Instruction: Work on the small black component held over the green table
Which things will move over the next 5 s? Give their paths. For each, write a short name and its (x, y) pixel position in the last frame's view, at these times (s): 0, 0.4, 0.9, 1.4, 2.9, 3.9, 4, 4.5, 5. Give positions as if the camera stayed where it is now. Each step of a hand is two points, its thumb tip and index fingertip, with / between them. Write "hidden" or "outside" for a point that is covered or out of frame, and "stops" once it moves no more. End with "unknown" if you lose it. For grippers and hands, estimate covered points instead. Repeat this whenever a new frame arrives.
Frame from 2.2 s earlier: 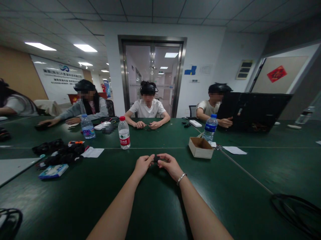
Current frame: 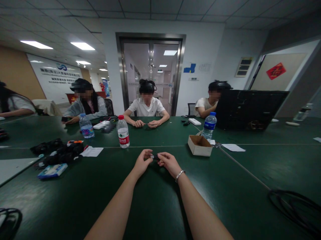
left hand: (153, 158)/(152, 152) (152, 154)/(153, 153) (151, 154)/(153, 154) (152, 154)/(153, 153) (153, 153)/(152, 158) (153, 154)/(153, 158) (153, 153)/(153, 160) (153, 153)/(152, 160) (152, 155)/(152, 151)

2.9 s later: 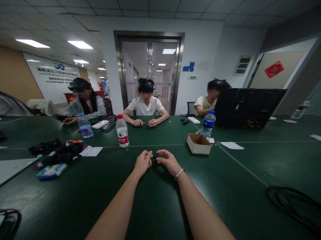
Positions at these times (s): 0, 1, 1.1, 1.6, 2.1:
left hand: (152, 152)/(152, 157) (153, 153)/(152, 157) (152, 152)/(152, 159) (152, 152)/(152, 159) (152, 154)/(151, 150)

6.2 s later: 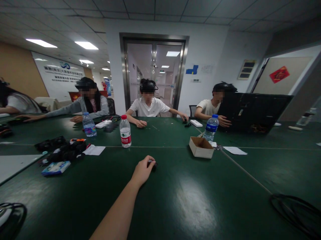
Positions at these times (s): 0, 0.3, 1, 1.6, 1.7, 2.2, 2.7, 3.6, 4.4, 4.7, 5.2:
small black component: (152, 165) (153, 165) (155, 156) stops
left hand: (154, 161)/(155, 162) (151, 159)/(153, 161) (150, 152)/(153, 152) (154, 155)/(153, 152) (154, 155)/(154, 152) (154, 154)/(154, 154) (155, 155)/(154, 154) (154, 153)/(154, 158) (156, 155)/(155, 153) (156, 156)/(155, 153) (155, 153)/(154, 157)

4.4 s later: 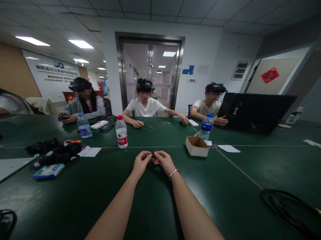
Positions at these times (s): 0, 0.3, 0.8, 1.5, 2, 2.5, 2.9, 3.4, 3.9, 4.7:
left hand: (152, 155)/(151, 154) (152, 156)/(151, 153) (151, 153)/(150, 157) (151, 152)/(151, 159) (153, 156)/(152, 153) (152, 154)/(151, 158) (151, 152)/(149, 161) (152, 155)/(151, 157) (152, 155)/(150, 150) (151, 153)/(151, 156)

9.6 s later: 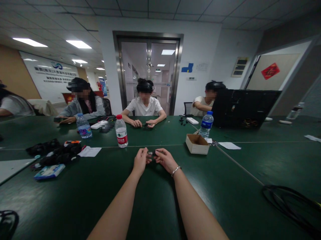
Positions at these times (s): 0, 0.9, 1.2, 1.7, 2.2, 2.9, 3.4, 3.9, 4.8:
left hand: (148, 149)/(149, 152) (151, 152)/(149, 147) (152, 153)/(152, 150) (147, 149)/(149, 151) (150, 151)/(150, 154) (149, 150)/(150, 151) (151, 152)/(150, 148) (151, 154)/(150, 154) (152, 155)/(151, 150)

